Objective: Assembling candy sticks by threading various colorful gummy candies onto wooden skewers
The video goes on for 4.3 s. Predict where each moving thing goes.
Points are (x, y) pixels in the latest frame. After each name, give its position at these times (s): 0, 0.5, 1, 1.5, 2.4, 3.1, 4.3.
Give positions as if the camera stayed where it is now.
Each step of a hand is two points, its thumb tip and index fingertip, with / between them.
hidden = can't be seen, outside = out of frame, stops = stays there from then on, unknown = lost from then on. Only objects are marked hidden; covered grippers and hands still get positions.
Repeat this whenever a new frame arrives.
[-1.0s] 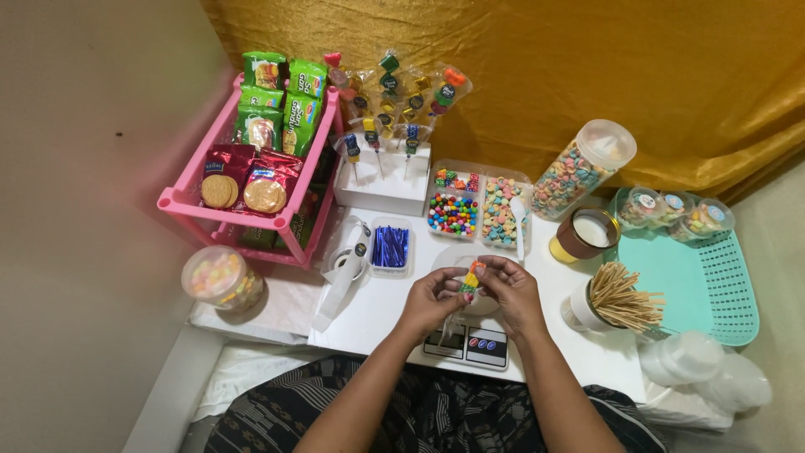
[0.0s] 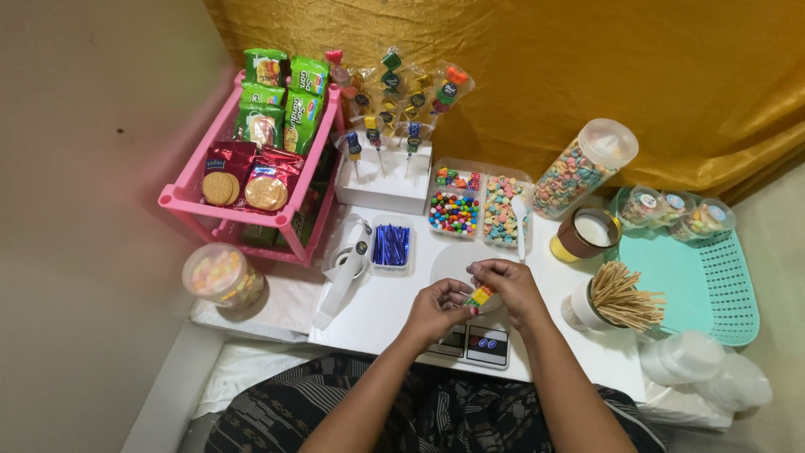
gummy candy skewer in clear wrapper: (477, 298) (471, 291) (471, 290) (465, 298) (466, 300) (462, 292) (450, 267)
left hand: (476, 312)/(468, 291) (469, 302)/(458, 287) (474, 298)/(461, 275) (465, 281)/(463, 272) (467, 280)/(464, 272) (457, 267)/(452, 264) (455, 264)/(445, 264)
right hand: (473, 269)/(471, 269) (480, 271)/(480, 261) (486, 279)/(485, 268) (477, 281)/(478, 273) (477, 279)/(474, 273) (469, 299)/(469, 287) (463, 309)/(459, 291)

